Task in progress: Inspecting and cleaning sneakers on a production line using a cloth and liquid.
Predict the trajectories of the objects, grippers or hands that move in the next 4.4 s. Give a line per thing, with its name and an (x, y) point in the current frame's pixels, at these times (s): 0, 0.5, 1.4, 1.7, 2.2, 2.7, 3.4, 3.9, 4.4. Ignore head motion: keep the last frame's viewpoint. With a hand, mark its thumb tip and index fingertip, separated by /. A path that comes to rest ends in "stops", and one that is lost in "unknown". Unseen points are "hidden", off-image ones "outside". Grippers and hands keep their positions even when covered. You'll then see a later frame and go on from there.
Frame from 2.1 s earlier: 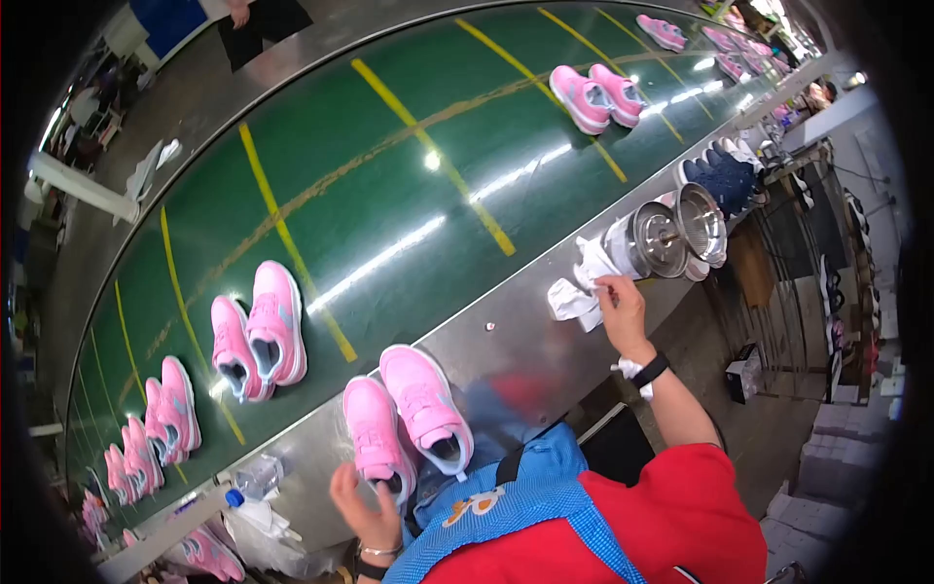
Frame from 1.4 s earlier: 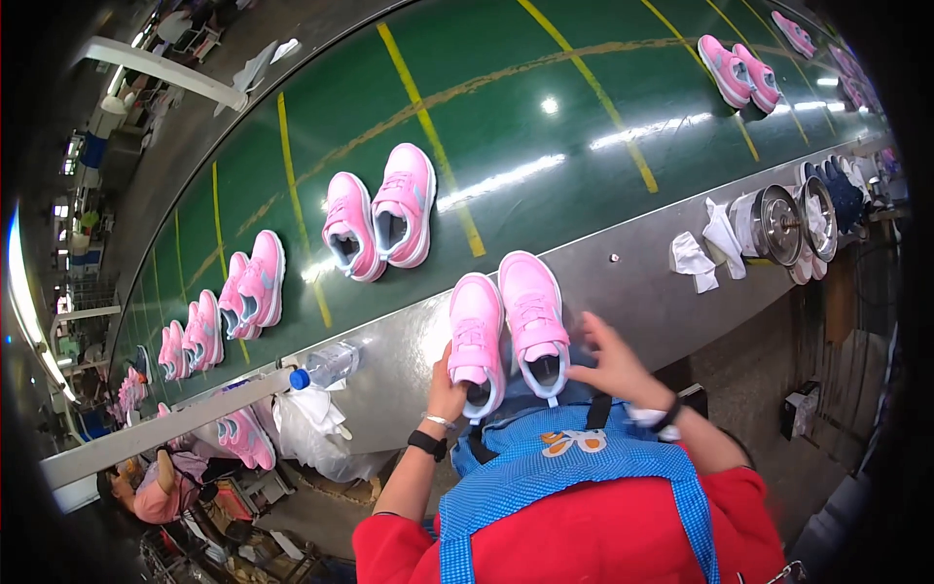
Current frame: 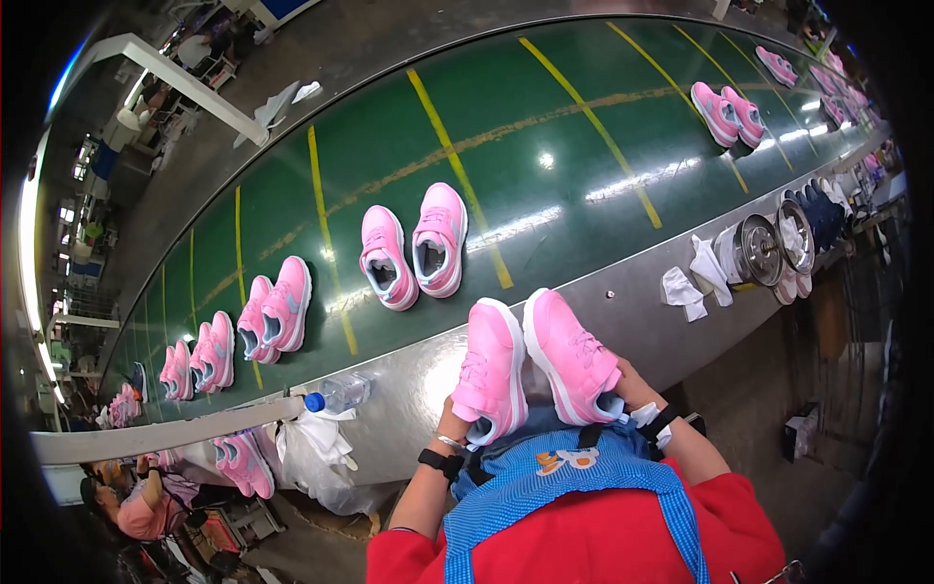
pink sneaker (left foot): (490, 368) (475, 373) (501, 357) (502, 366) (490, 365) (476, 362) (467, 360) (459, 355) (480, 347)
pink sneaker (right foot): (571, 356) (571, 356) (560, 339) (570, 349) (575, 343) (569, 334) (557, 318) (535, 323) (532, 324)
left hand: (479, 392)/(479, 374) (466, 400)/(446, 363) (498, 394)/(465, 355) (479, 365)/(476, 348) (460, 343)/(480, 353) (444, 341)/(468, 343) (428, 349)/(449, 345) (422, 357)/(452, 343) (449, 362)/(466, 355)
right hand: (591, 375)/(580, 352) (609, 378)/(600, 340) (571, 379)/(595, 320) (589, 341)/(577, 325) (593, 312)/(573, 324) (584, 298)/(562, 313) (576, 288)/(549, 297) (564, 303)/(530, 307) (559, 322)/(537, 320)

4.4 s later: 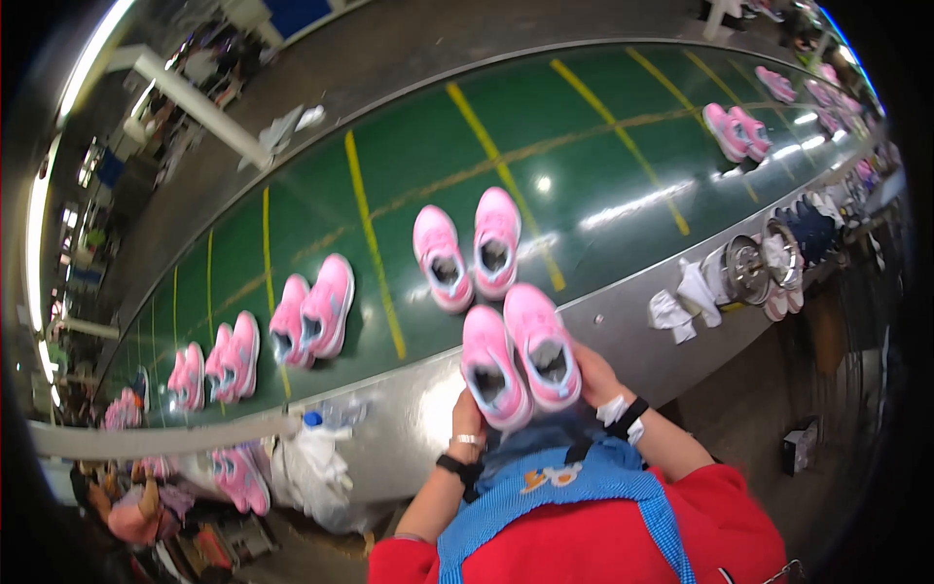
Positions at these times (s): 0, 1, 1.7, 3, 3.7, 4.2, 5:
pink sneaker (left foot): (493, 366) (583, 114) (552, 91) stops
pink sneaker (right foot): (541, 345) (617, 101) (588, 89) stops
pink sneaker (left foot): (442, 258) (442, 258) (446, 283) (470, 417) (467, 413) (449, 418) (440, 422)
pink sneaker (right foot): (496, 242) (496, 242) (490, 265) (528, 399) (524, 398) (526, 407) (522, 414)
left hand: (465, 380)/(480, 374) (515, 326)/(503, 293) (505, 370)/(494, 354) (466, 456)/(472, 434) (467, 448)/(470, 425) (448, 445)/(436, 414) (434, 453)/(410, 418)
right hand: (566, 342)/(546, 341) (608, 155)/(606, 134) (692, 132)/(706, 160) (556, 418)/(546, 399) (551, 418)/(542, 399) (559, 419)/(554, 383) (579, 427)/(569, 390)

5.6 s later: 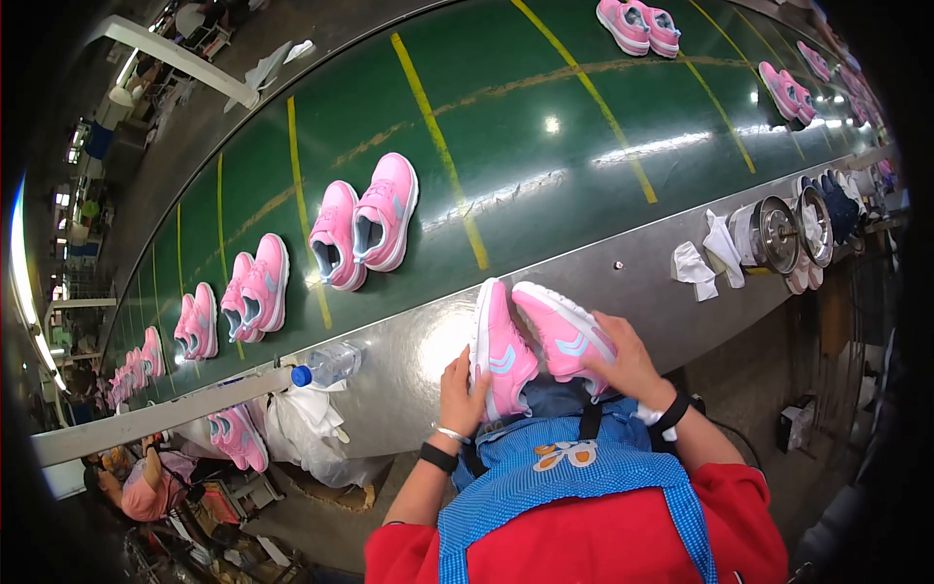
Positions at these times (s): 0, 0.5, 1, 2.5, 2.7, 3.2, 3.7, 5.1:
pink sneaker (left foot): (501, 350) (479, 368) (455, 361) (454, 332) (453, 335) (474, 336) (473, 320) (627, 74)
pink sneaker (right foot): (565, 334) (566, 336) (537, 335) (530, 305) (536, 312) (542, 313) (534, 318) (675, 78)
pink sneaker (left foot): (337, 235) (337, 235) (337, 235) (337, 235) (337, 235) (337, 235) (337, 235) (343, 330)
pink sneaker (right foot): (385, 212) (385, 212) (385, 212) (385, 212) (385, 212) (385, 212) (385, 212) (400, 318)
left hand: (489, 377)/(462, 346) (447, 363)/(466, 363) (442, 343)/(455, 339) (426, 319)/(461, 305) (428, 332)/(461, 316) (448, 336)/(471, 324) (480, 347)/(467, 327) (426, 407)/(403, 387)
right hand: (584, 364)/(597, 313) (592, 329)/(578, 309) (569, 310)/(555, 298) (577, 276)/(541, 272) (573, 305)/(548, 304) (572, 320)/(555, 315) (523, 402)/(510, 373) (446, 364)/(455, 310)

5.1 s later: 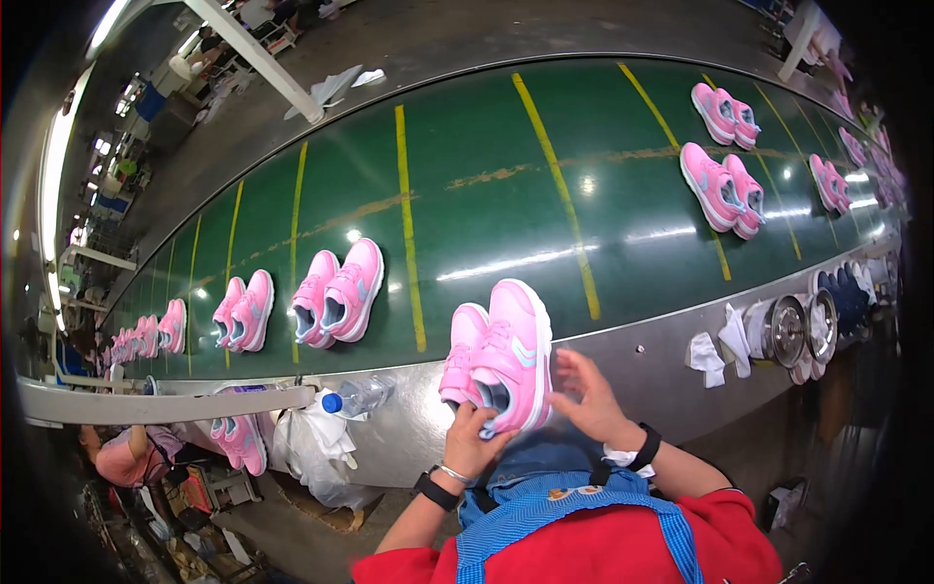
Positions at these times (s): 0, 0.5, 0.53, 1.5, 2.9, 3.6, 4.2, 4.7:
pink sneaker (left foot): (466, 358) (494, 399) (493, 400) (483, 426) (481, 451) (463, 465) (465, 467) (451, 470)
pink sneaker (right foot): (515, 355) (543, 387) (542, 389) (565, 412) (560, 405) stops
small white cloth: (820, 324) (820, 324) (820, 324) (820, 324) hidden (496, 412) (477, 422) (475, 411)
left hand: (514, 434)/(496, 415) (488, 447)/(472, 425) (489, 446)/(478, 424) (457, 426)/(457, 405) (473, 488)/(451, 441) (461, 504)/(448, 454) (465, 500)/(445, 456) (433, 498)/(429, 458)
right hand: (549, 399)/(561, 356) (545, 434)/(569, 384) (545, 434)/(568, 384) (571, 437)/(591, 391) (752, 334)/(748, 315) (499, 419)/(502, 416) (487, 432)/(490, 428) (489, 420)/(486, 414)

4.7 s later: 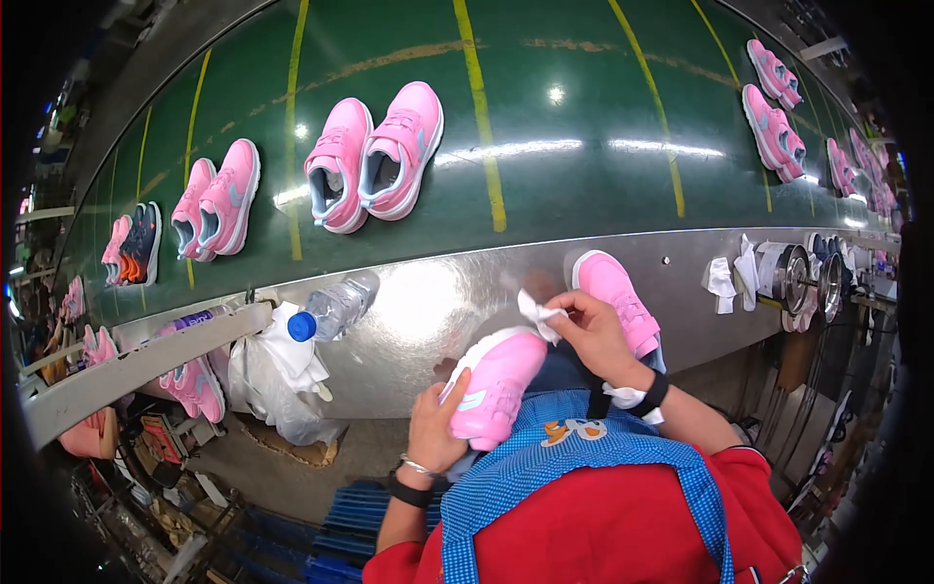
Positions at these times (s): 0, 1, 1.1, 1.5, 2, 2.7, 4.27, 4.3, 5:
pink sneaker (left foot): (493, 385) (515, 436) (517, 431) (506, 423) (474, 365) (463, 386) (447, 369) (448, 368) (409, 363)
small white cloth: (539, 312) (553, 375) (560, 359) (588, 380) (526, 329) (418, 294) (469, 282) (469, 282) (456, 314)
clear plastic bottle with blue cap: (337, 307) (337, 307) (337, 307) (337, 307) (337, 307) (341, 301) (268, 340) stops
left hand: (470, 421)/(468, 373) (483, 469)/(506, 425) (484, 468)/(505, 425) (472, 452)/(488, 409) (372, 370)/(321, 350) (346, 329)/(326, 288) (446, 404)/(443, 345) (443, 402)/(442, 347) (450, 393)/(449, 353)
right hand: (549, 323)/(545, 316) (553, 389)/(554, 381) (563, 361)/(560, 360) (596, 381)/(590, 373) (539, 311)/(519, 307) (432, 289)/(419, 277) (480, 285)/(476, 277) (481, 288)/(477, 281) (466, 317)/(459, 311)

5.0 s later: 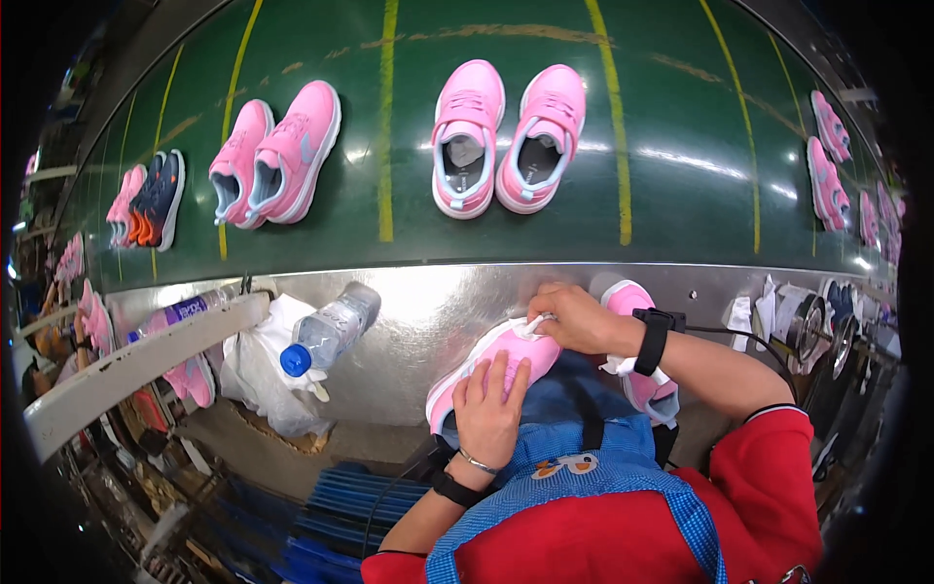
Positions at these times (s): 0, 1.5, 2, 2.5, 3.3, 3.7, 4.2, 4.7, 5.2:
pink sneaker (left foot): (493, 372) (459, 371) (453, 366) (432, 374) (463, 384) (435, 375) (477, 373) (549, 355) (511, 360)
pink sneaker (right foot): (642, 358) (642, 358) (642, 358) (642, 358) (642, 358) (642, 358) (594, 338) (629, 347) (609, 345)
small white cloth: (536, 324) (501, 334) (490, 330) (467, 334) (857, 350) (845, 345) stops
left hand: (514, 401)/(524, 363) (484, 396)/(501, 366) (474, 398)/(491, 370) (467, 400)/(482, 370) (401, 421)/(409, 358) (383, 390)/(393, 363) (433, 406)/(440, 377) (488, 388)/(506, 349) (472, 392)/(488, 355)
right hand: (541, 327)/(534, 320) (513, 335)/(505, 332) (503, 328)/(495, 323) (486, 331)/(477, 327) (853, 357)/(854, 352) (767, 362)/(773, 339) (616, 375)/(608, 339) (617, 391)/(608, 369) (609, 385)/(595, 364)

